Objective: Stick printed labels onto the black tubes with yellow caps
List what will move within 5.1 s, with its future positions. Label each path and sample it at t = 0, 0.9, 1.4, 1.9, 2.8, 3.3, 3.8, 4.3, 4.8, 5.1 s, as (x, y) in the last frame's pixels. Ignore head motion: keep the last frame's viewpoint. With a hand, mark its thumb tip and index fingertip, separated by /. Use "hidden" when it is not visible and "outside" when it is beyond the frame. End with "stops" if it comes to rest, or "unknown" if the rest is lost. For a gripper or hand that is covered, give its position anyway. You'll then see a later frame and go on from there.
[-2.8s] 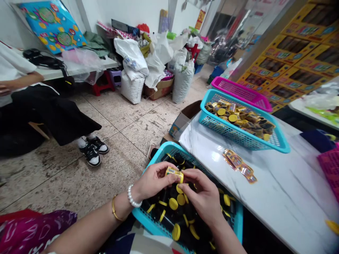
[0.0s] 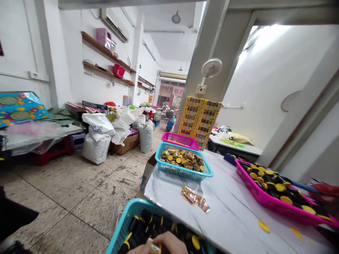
printed label sleeve: hidden (188, 195) (176, 217) outside (137, 230) (143, 237) (146, 239) (148, 237) (148, 250) (149, 247)
black tube with yellow cap: hidden hidden hidden hidden outside (159, 243) (157, 239) (158, 240) (151, 250) (151, 248)

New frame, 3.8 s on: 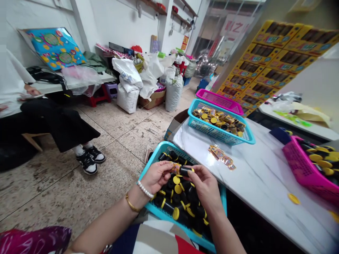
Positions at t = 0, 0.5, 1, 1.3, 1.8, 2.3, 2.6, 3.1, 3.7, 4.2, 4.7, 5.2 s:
printed label sleeve: (176, 168) (179, 167) (178, 174) (179, 173) (179, 177) (197, 149) hidden hidden hidden hidden hidden hidden
black tube with yellow cap: (186, 171) (187, 171) (180, 175) (180, 174) (180, 178) (198, 150) hidden hidden hidden hidden hidden hidden
printed label sleeve: hidden hidden hidden hidden hidden hidden hidden (216, 150) (179, 168) (184, 172) (184, 172) (181, 171)
left hand: (175, 164)/(175, 166) (179, 166)/(178, 163) (182, 172)/(184, 170) (182, 169)/(181, 170) (180, 166)/(178, 177) (180, 167)/(181, 172) (179, 166)/(179, 166) (179, 166)/(178, 170) (180, 169)/(179, 170) (177, 165)/(175, 171) (178, 166)/(177, 173) (179, 167)/(180, 169)
right hand: (189, 170)/(190, 169) (186, 176)/(190, 168) (185, 180)/(184, 172) (184, 176)/(182, 165) (183, 178)/(183, 175) (202, 148)/(200, 143) (227, 134)/(226, 132) (220, 151)/(218, 152) (182, 174)/(181, 169) (189, 167)/(189, 178) (191, 171)/(188, 178) (186, 172)/(182, 174)

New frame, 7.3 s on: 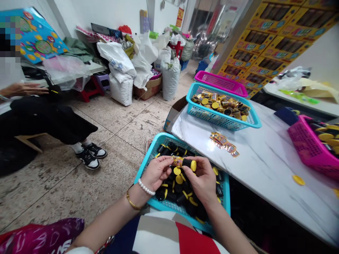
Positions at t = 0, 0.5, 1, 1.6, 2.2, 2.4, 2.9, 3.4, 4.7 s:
printed label sleeve: (177, 162) (176, 163) (176, 162) (180, 163) (174, 161) (176, 164) (183, 162) (187, 165) (182, 166)
left hand: (175, 158)/(174, 160) (177, 161)/(177, 164) (175, 159)/(176, 162) (177, 160)/(178, 167) (178, 162)/(175, 161) (179, 161)/(175, 157) (191, 165)/(189, 159) (190, 160)/(187, 159) (188, 172)/(188, 164)
right hand: (184, 167)/(190, 160) (185, 170)/(190, 163) (191, 164)/(190, 157) (189, 163)/(192, 158) (183, 169)/(187, 160) (183, 169)/(187, 160) (190, 171)/(191, 164) (193, 169)/(190, 159) (188, 172)/(187, 165)

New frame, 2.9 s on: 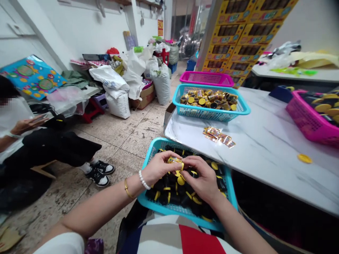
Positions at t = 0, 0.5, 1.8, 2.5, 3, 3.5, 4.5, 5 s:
left hand: (182, 165)/(181, 159) (181, 161)/(180, 159) (182, 173)/(182, 164) (178, 161)/(175, 169) (179, 160)/(180, 170) (180, 170)/(182, 176) (160, 158)/(161, 162) (172, 162)/(174, 167)
right hand: (184, 171)/(183, 164) (186, 168)/(183, 159) (182, 172)/(181, 166) (182, 168)/(179, 158) (183, 175)/(179, 169) (223, 101)/(231, 84) (194, 158)/(194, 156) (212, 133)/(212, 133)

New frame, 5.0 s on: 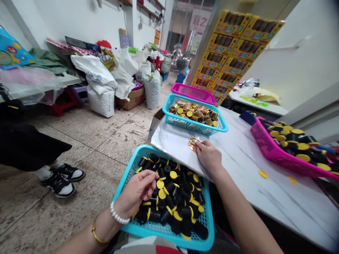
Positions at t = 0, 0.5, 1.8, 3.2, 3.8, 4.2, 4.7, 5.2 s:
printed label sleeve: (195, 144) (159, 172) (157, 174) (149, 171) (151, 175) (152, 172) (157, 170) (153, 174)
black tube with yellow cap: hidden hidden hidden (165, 181) (161, 173) (161, 174) (165, 173) (156, 176)
left hand: (156, 174)/(157, 179) (161, 173)/(160, 172) (154, 174)/(155, 176) (149, 169)/(148, 171) (150, 171)/(149, 172) (149, 170)/(148, 171) (148, 169)/(149, 167) (160, 176)/(160, 172)
right hand: (196, 145)/(195, 145) (164, 179)/(160, 171) (159, 178)/(158, 183) (164, 188)/(162, 169) (161, 175)/(164, 168) (160, 179)/(165, 170) (163, 178)/(170, 169) (163, 182)/(159, 172)

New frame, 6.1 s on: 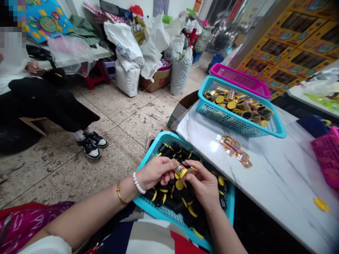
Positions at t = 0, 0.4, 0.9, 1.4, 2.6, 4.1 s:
printed label sleeve: (180, 169) (178, 174) (219, 135) hidden hidden hidden
black tube with yellow cap: (181, 171) (179, 176) (221, 136) hidden hidden hidden
printed label sleeve: hidden hidden hidden hidden (235, 140) (177, 156)
left hand: (181, 162)/(176, 170) (181, 164)/(175, 173) (180, 166)/(179, 167) (162, 164)/(163, 159) unknown
right hand: (186, 173)/(185, 167) (183, 177)/(182, 171) (225, 139)/(225, 133) (238, 152)/(234, 152) (242, 141)/(239, 145) (181, 162)/(179, 168)

